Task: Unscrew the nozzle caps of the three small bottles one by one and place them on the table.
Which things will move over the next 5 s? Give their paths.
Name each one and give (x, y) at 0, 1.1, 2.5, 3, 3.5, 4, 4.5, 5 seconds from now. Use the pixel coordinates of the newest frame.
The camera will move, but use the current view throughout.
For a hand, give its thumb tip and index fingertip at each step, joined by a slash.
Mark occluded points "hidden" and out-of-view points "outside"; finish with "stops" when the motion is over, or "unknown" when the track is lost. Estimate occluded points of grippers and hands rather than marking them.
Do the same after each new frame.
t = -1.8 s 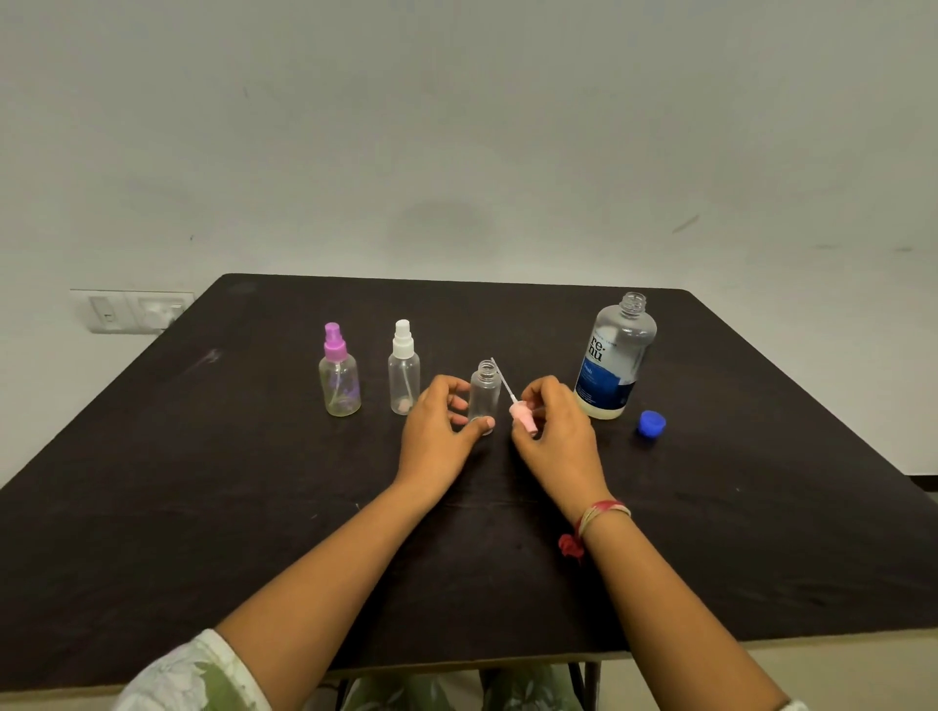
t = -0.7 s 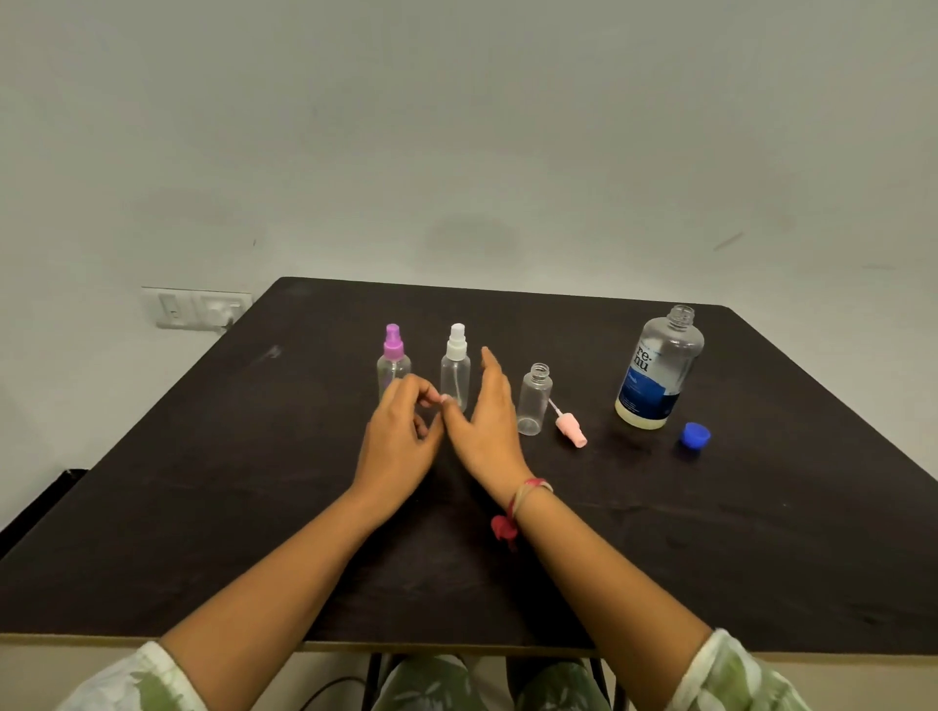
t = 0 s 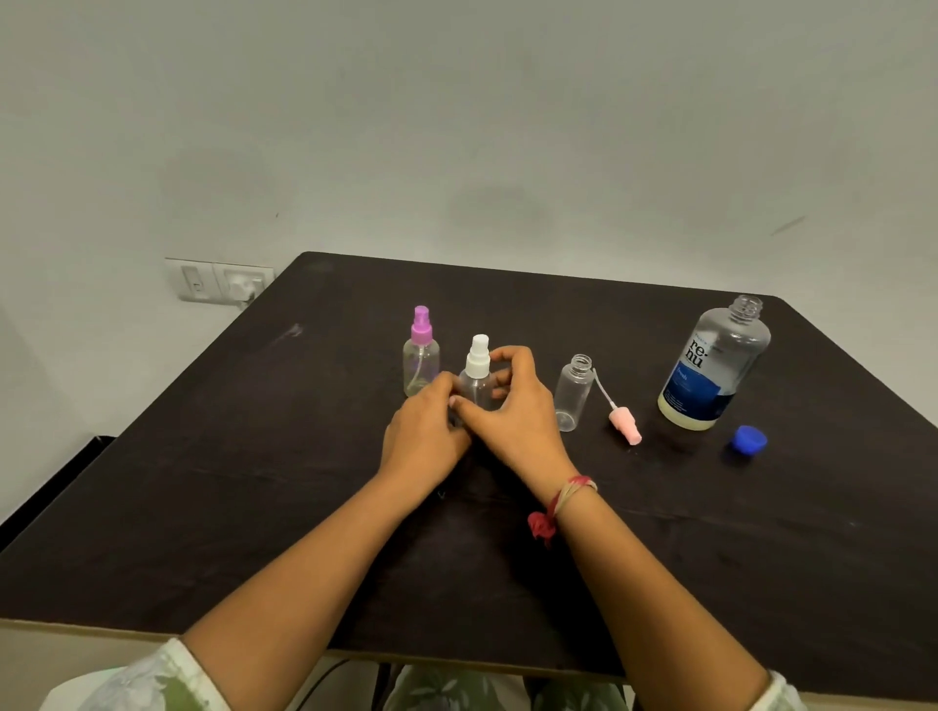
white spray nozzle: (478, 358) (491, 357) (490, 354) (489, 353) (528, 322) (587, 370) (522, 440) (497, 457)
left hand: (468, 413)/(465, 397) (498, 414)/(486, 392) (491, 414)/(481, 394) (489, 412)/(481, 385) (503, 414)/(484, 393) (508, 414)/(483, 389) (499, 425)/(467, 367) (428, 351)/(387, 333)
right hand: (451, 398)/(484, 358) (483, 372)/(508, 320) (480, 371)/(506, 308) (466, 367)/(509, 301) (514, 337)/(553, 286) (569, 371)/(579, 353) (520, 430)/(530, 421) (519, 425)/(538, 410)

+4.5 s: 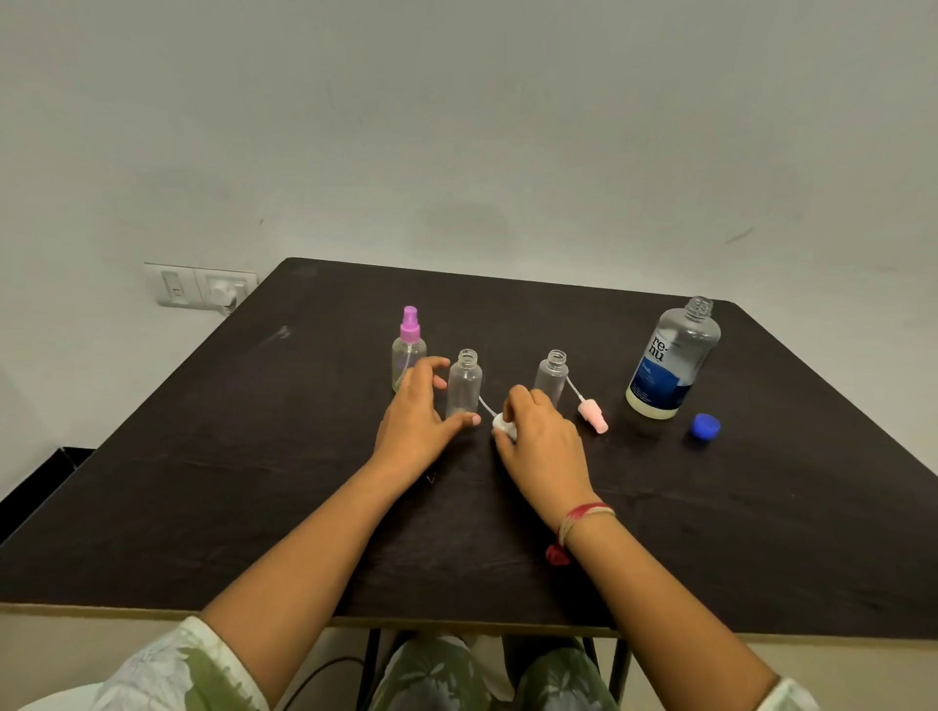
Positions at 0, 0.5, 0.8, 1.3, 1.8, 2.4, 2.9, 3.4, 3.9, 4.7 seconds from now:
white spray nozzle: (504, 427) (479, 435) stops
purple spray nozzle: (410, 324) (410, 324) (410, 324) (417, 380) (562, 411) (548, 410) (545, 415) (543, 412) (543, 409) (585, 375)
wide small clear bottle: (407, 362) (407, 362) (407, 362) (411, 421) (533, 450) (523, 450) (523, 455) (522, 453) (522, 451) (532, 446)
left hand: (482, 417)/(450, 363) (416, 347)/(375, 331) (433, 366)/(373, 321) (444, 433)/(400, 400) (562, 475)/(528, 433) (543, 467)/(521, 432) (534, 470)/(521, 436) (542, 470)/(520, 435) (541, 470)/(520, 435) (560, 474)/(521, 434)
right hand: (501, 420)/(510, 412) (501, 413)/(518, 400) (509, 431)/(519, 412) (512, 442)/(516, 430) (531, 418)/(560, 395) (529, 423)/(537, 394) (517, 438)/(554, 371) (519, 429)/(561, 367) (523, 423)/(561, 365) (570, 389)/(603, 347)

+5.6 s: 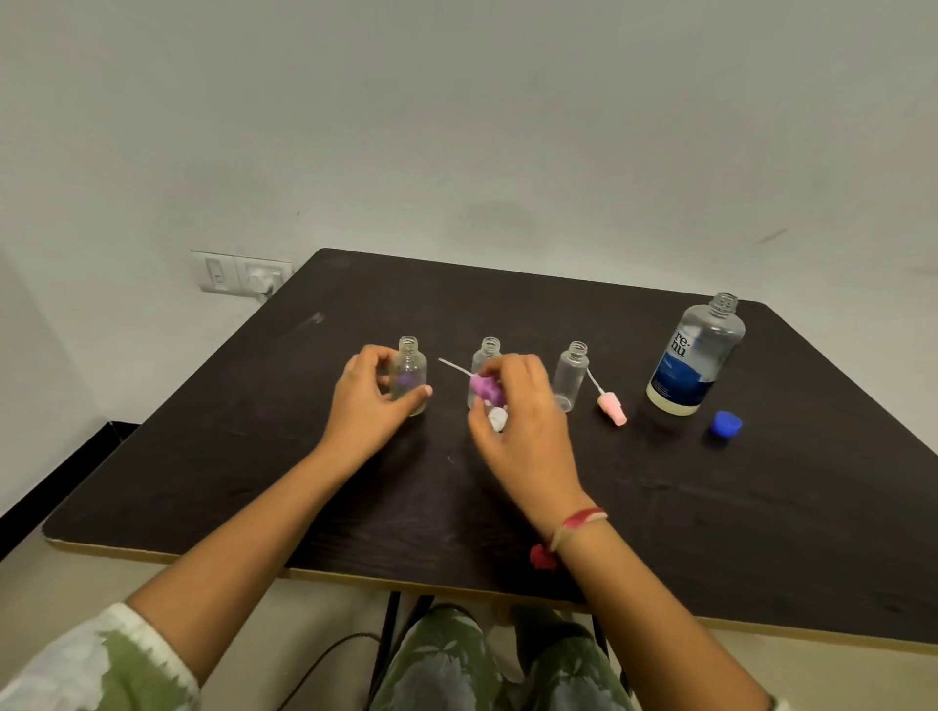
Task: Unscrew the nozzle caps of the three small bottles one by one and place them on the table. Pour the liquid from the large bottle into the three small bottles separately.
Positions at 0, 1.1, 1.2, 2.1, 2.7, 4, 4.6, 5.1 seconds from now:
purple spray nozzle: (488, 388) (425, 392) stops
slim small clear bottle: (569, 377) (569, 377) (569, 377) (569, 377) (569, 377) (587, 376) stops
wide small clear bottle: (409, 377) (402, 356) stops
large clear bottle with blue label: (695, 356) (695, 356) (695, 356) (695, 356) (698, 355) (647, 338) stops
left hand: (429, 392)/(403, 364) (422, 381)/(393, 327) (418, 380)/(387, 323) (596, 386)/(571, 332) (606, 368)/(579, 326) (601, 355)/(593, 346) (599, 354)/(598, 344) (602, 353)/(601, 346)
right hand: (479, 398)/(479, 376) (426, 391)/(427, 382) (425, 395)/(426, 381) (678, 348)/(731, 316) (666, 339)/(744, 315) (620, 359)/(661, 306) (640, 369)/(648, 311) (648, 368)/(647, 310)

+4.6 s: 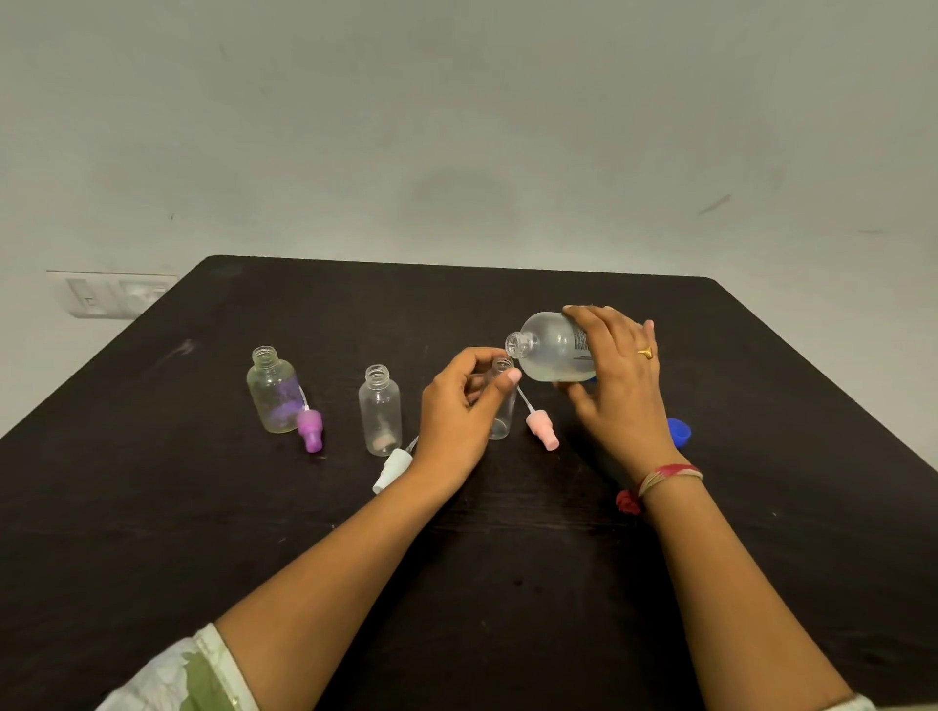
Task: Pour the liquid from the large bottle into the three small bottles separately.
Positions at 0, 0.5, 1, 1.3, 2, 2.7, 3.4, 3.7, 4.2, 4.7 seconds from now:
large clear bottle with blue label: (572, 347) (575, 347) (581, 346) (579, 344) (582, 343) (583, 342) (583, 343) (576, 347) (615, 331) (615, 330)
left hand: (512, 370)/(511, 357) (514, 369)/(514, 360) (518, 368)/(514, 360) (515, 368)/(512, 360) (516, 368)/(509, 359) (515, 370)/(512, 358) (516, 368)/(509, 357) (514, 367)/(509, 358) (494, 350)/(498, 344) (494, 347)/(503, 349)
right hand: (567, 378)/(568, 310) (577, 376)/(567, 309) (585, 376)/(571, 306) (581, 372)/(568, 306) (583, 371)/(570, 305) (584, 371)/(571, 305) (586, 369)/(570, 304) (576, 374)/(568, 307) (573, 336)/(632, 295) (575, 333)/(631, 297)

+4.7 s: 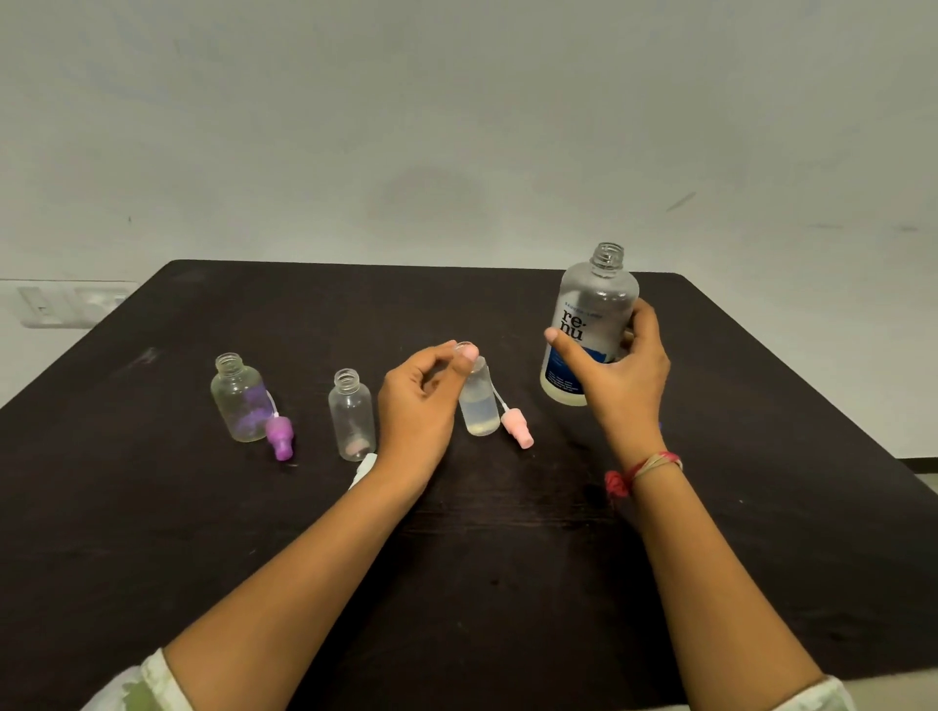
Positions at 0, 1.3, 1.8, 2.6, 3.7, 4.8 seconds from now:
large clear bottle with blue label: (589, 327) (553, 339) (557, 337) stops
left hand: (469, 347)/(478, 348) (493, 358)/(493, 351) (491, 360)/(490, 353) (494, 363)/(490, 353) stops
right hand: (550, 330)/(604, 293) (550, 370)/(543, 298) (560, 367)/(542, 296) stops

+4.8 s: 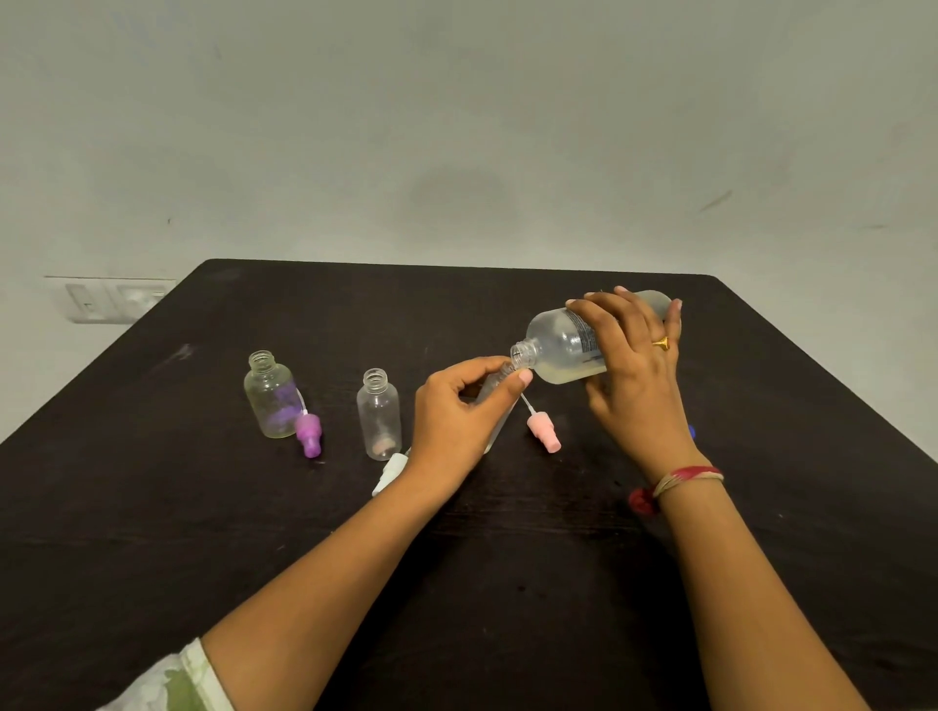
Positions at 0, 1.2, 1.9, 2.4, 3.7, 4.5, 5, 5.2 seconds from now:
slim small clear bottle: (495, 410) (508, 398) (587, 371) stops
slim small clear bottle: (380, 415) (380, 415) (380, 415) (380, 415) (403, 342) (396, 372) (388, 402) (388, 405)
large clear bottle with blue label: (589, 340) (656, 325) (693, 316) (693, 314) (479, 327) (482, 332) (487, 339) (492, 339)
left hand: (525, 370)/(523, 357) (515, 359)/(513, 354) (625, 337)/(585, 333) (616, 344)/(572, 298) (390, 302)/(413, 302) (400, 326)/(422, 327) (395, 349)/(430, 354) (397, 354)/(430, 359)
right hand: (593, 370)/(575, 301) (617, 316)/(678, 291) (646, 308)/(721, 287) (646, 306)/(722, 281) (440, 330)/(494, 276) (456, 363)/(491, 287) (467, 371)/(477, 296) (476, 369)/(477, 292)

